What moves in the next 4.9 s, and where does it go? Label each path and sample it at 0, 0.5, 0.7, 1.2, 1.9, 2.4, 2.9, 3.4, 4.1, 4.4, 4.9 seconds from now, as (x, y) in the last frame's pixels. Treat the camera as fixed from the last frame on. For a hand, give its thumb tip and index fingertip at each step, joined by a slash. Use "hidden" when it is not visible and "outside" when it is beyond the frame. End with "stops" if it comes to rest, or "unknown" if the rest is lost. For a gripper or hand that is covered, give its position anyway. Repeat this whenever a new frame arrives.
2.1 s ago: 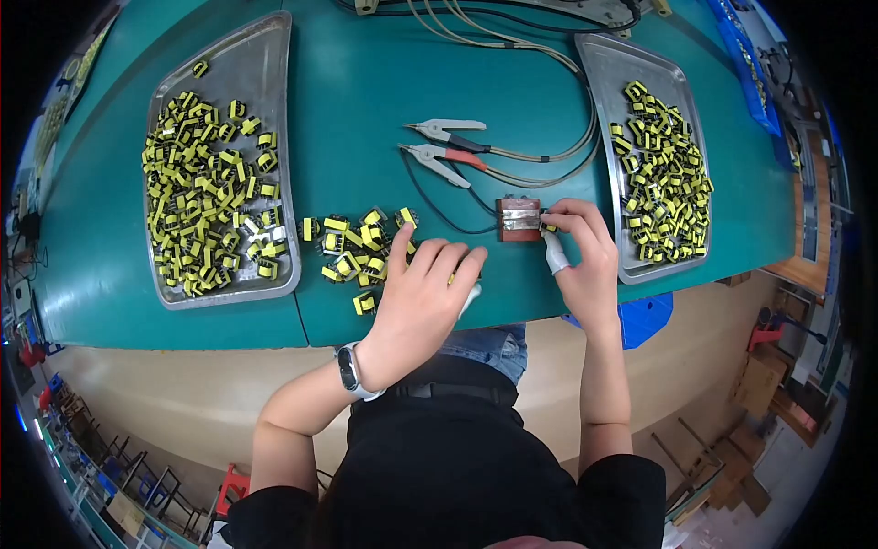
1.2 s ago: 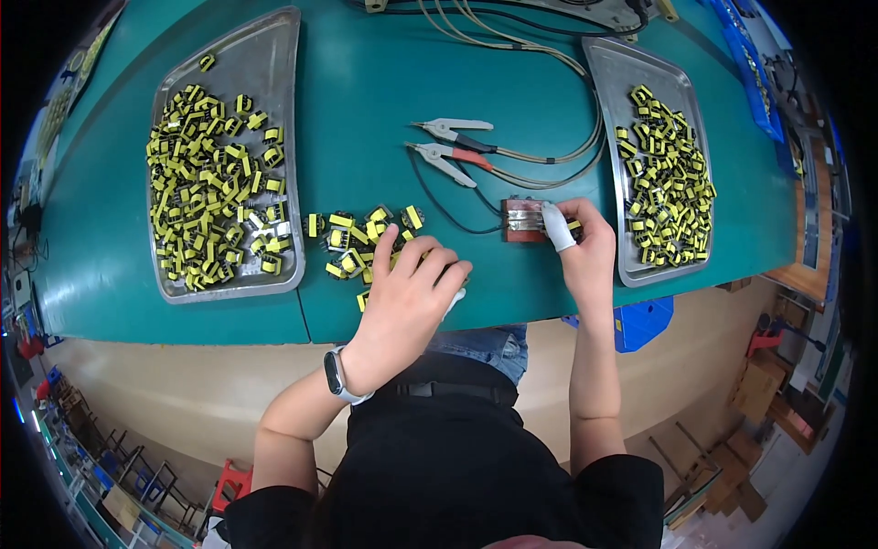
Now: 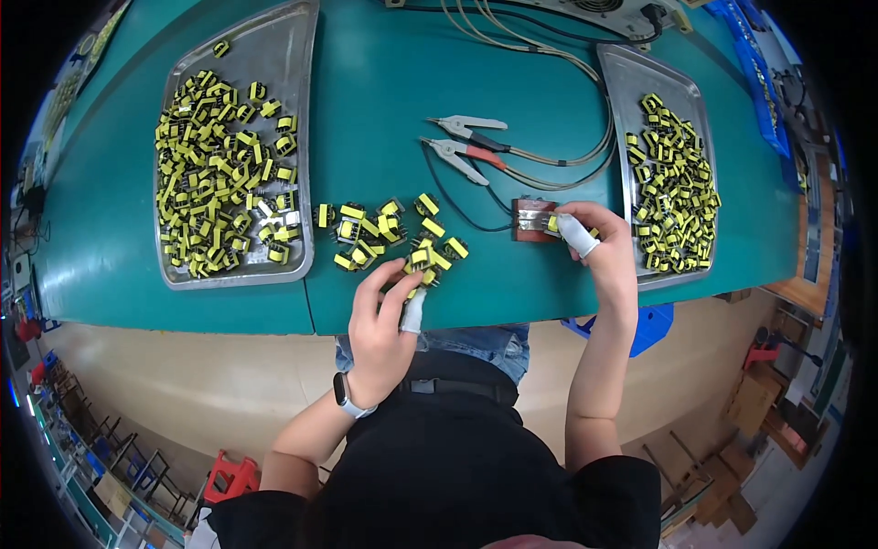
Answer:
small yellow and black transformer: (551, 224) (555, 222) (585, 216) hidden hidden hidden hidden hidden hidden hidden hidden
small yellow and black transformer: hidden hidden hidden hidden (436, 259) (448, 280) (519, 248) (551, 226) (559, 224) (551, 223) (524, 257)
small yellow and black transformer: hidden hidden hidden hidden (453, 238) (453, 238) (463, 239) (475, 240) (448, 261) (462, 260) (498, 277)
left hand: (415, 298)/(414, 277) (458, 287)/(450, 237) (475, 277)/(464, 213) (450, 277)/(468, 240) (438, 283)/(465, 256) (466, 299)/(456, 263) (478, 271)/(485, 228) (476, 256)/(475, 220) (425, 286)/(442, 252) (450, 274)/(464, 245) (483, 289)/(497, 262)
right hand: (561, 218)/(557, 210) (563, 219)/(558, 210) (600, 219)/(596, 206) (573, 242)/(591, 216) (547, 237)/(553, 209) (557, 237)/(553, 208) (525, 244)/(521, 230) (551, 218)/(549, 215) (562, 209)/(559, 222) (557, 207)/(552, 219) (514, 264)/(507, 254)

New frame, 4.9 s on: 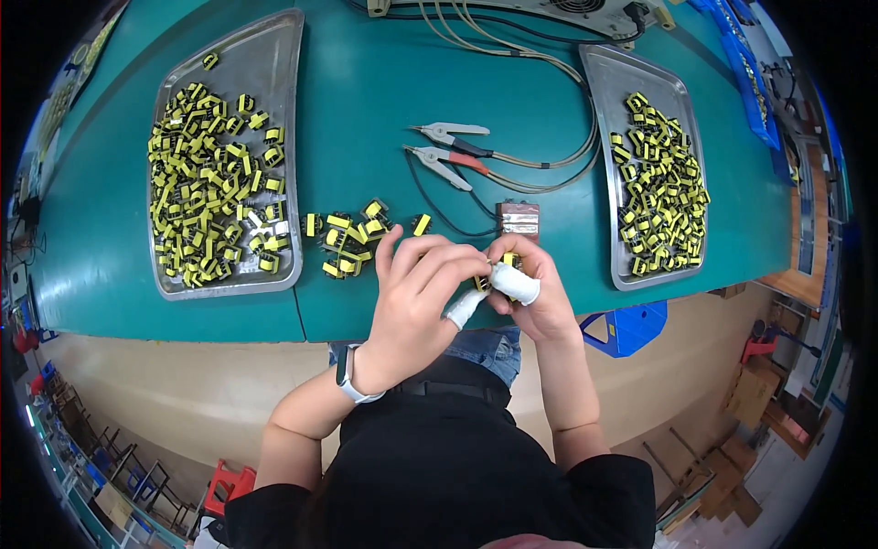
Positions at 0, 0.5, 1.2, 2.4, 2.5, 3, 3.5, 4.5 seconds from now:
small yellow and black transformer: (421, 224) (421, 224) (421, 224) (477, 291) (479, 283) (537, 227) (624, 210) hidden
small yellow and black transformer: (509, 261) (564, 229) hidden hidden hidden hidden hidden hidden
small yellow and black transformer: (483, 281) (535, 228) hidden hidden hidden hidden hidden hidden
left hand: (470, 294)/(481, 267) (412, 287)/(439, 261) (470, 297)/(474, 254) (486, 307)/(482, 269) (478, 309)/(477, 270) (444, 299)/(442, 257) (454, 290)/(467, 257) (401, 279)/(347, 220)
right hand: (499, 268)/(492, 258) (536, 220)/(543, 211) (496, 274)/(480, 253) (502, 283)/(489, 260) (497, 284)/(504, 252) (537, 246)/(555, 228) (612, 218)/(636, 211) (439, 303)/(452, 249)

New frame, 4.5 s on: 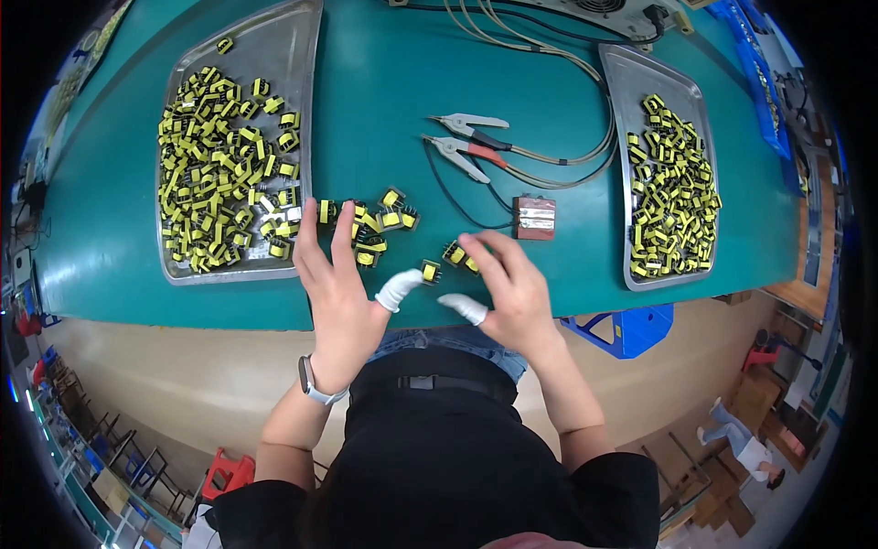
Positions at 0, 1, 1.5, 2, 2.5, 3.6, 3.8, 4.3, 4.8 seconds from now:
small yellow and black transformer: (471, 262) (485, 258) (557, 226) (541, 249) (555, 248) (581, 232) (585, 229) hidden hidden
small yellow and black transformer: (454, 253) (452, 252) (478, 259) (476, 264) (526, 244) hidden hidden hidden hidden
small yellow and black transformer: hidden hidden (373, 279) (373, 279) (373, 279) (373, 279) (375, 274) (414, 301) (476, 293)
small yellow and black transformer: hidden hidden hidden hidden hidden (494, 281) (558, 222) (552, 241) (498, 281)
left hand: (413, 269)/(360, 208) (402, 284)/(449, 250) (434, 292)/(474, 256) (467, 280)/(471, 258) (474, 299)/(484, 253) (473, 324)/(467, 296) (407, 295)/(390, 271) (433, 315)/(397, 278) (480, 316)/(442, 288)
right hand: (451, 295)/(466, 241) (488, 279)/(490, 243) (550, 240)/(550, 209) (540, 257)/(534, 228) (520, 253)/(526, 233) (505, 261)/(500, 256) (556, 215)/(561, 214) (560, 228)/(550, 229) (495, 301)/(471, 274)

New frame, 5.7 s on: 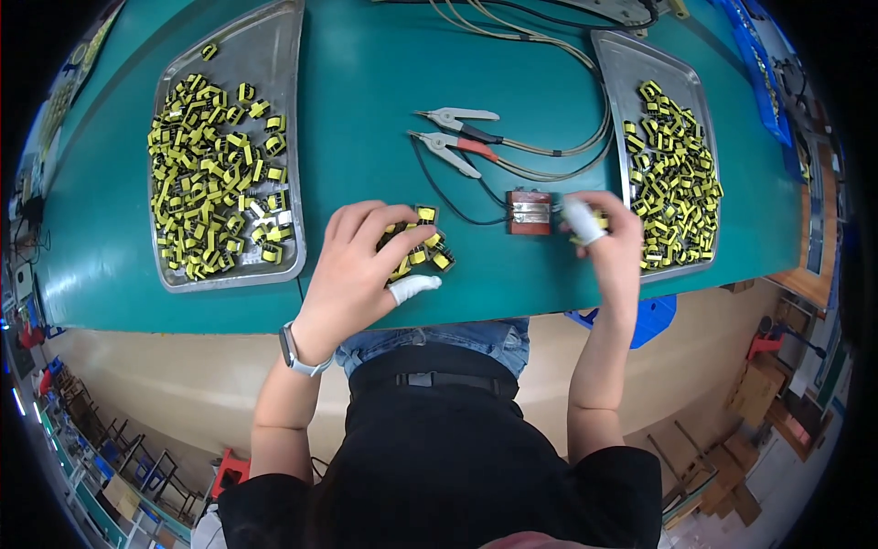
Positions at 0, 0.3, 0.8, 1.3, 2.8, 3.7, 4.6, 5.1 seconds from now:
small yellow and black transformer: hidden hidden hidden hidden (464, 254) (550, 218) (555, 215) (655, 204)
left hand: (428, 281)/(430, 233) (410, 273)/(418, 241) (459, 289)/(493, 261) (453, 269)/(480, 248) (463, 265)/(458, 244) (433, 236)/(425, 194) (423, 267)/(414, 205) (443, 265)/(447, 219)
right hand: (577, 207)/(574, 195) (671, 189)/(692, 176) (484, 267)/(487, 241) (557, 207)/(557, 199) (555, 233)/(559, 207) (555, 234)/(553, 210) (555, 207)/(564, 194) (638, 191)/(654, 185)

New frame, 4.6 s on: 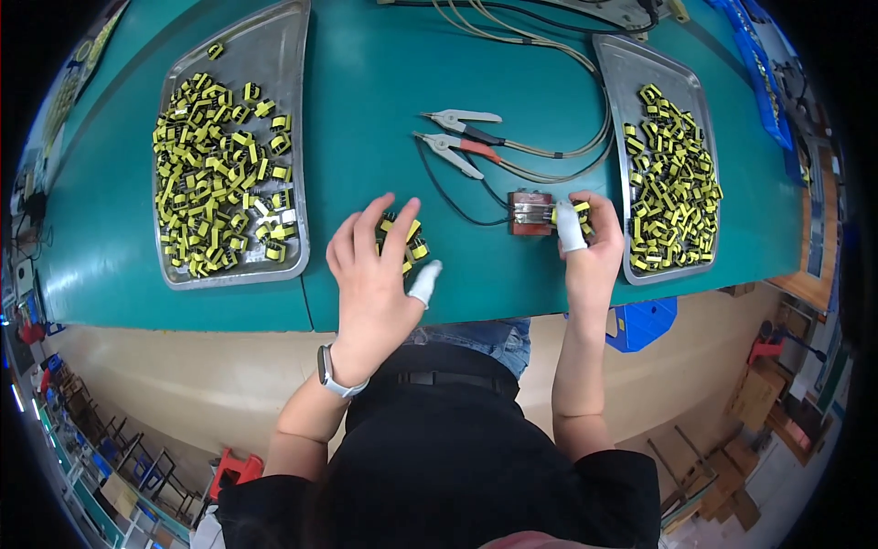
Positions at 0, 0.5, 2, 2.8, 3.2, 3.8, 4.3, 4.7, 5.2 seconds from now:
small yellow and black transformer: (556, 215) (654, 205) hidden hidden hidden hidden hidden hidden hidden
small yellow and black transformer: hidden hidden hidden (443, 240) (441, 237) (535, 229) (551, 217) (539, 253) (500, 262)
small yellow and black transformer: hidden hidden hidden hidden hidden hidden (434, 257) (442, 262) (475, 278)
left hand: (424, 266)/(416, 205) (445, 265)/(449, 219) (453, 264)/(475, 236) (462, 266)/(457, 210) (451, 250)/(448, 205) (426, 289)/(460, 241) (417, 266)/(444, 241) (426, 266)/(446, 250) (490, 306)/(479, 254)
right hand: (555, 207)/(565, 195) (637, 192)/(653, 186) (563, 232)/(557, 201) (551, 218)/(548, 212) (560, 208)/(560, 203) (541, 219)/(538, 217) (559, 208)/(563, 208) (566, 242)/(543, 233) (490, 268)/(479, 253)

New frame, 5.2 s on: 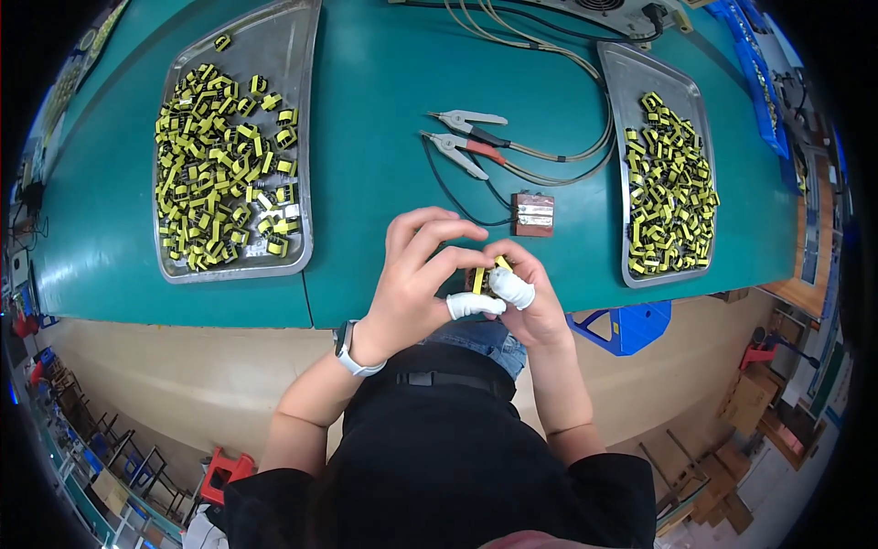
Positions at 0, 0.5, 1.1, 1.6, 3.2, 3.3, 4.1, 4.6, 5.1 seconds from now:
small yellow and black transformer: (502, 265) (582, 221) hidden hidden hidden hidden hidden hidden hidden
small yellow and black transformer: (477, 280) (554, 219) (543, 239) hidden hidden hidden hidden hidden hidden
small yellow and black transformer: hidden (434, 244) (453, 254) (452, 272) (446, 243) (456, 243) (552, 226) (539, 216) (539, 215)
left hand: (491, 307)/(482, 256) (428, 263)/(445, 223) (463, 272)/(451, 240) (456, 288)/(458, 260) (447, 255)/(437, 216) (449, 258)/(449, 224) (430, 256)/(436, 227) (426, 255)/(436, 232) (426, 255)/(436, 236)
right hand: (492, 271)/(480, 255) (556, 214)/(559, 211) (560, 221)/(527, 223) (476, 271)/(462, 254) (516, 236)/(478, 223) (503, 243)/(470, 225) (551, 245)/(547, 220) (541, 240)/(528, 218) (534, 234)/(519, 214)

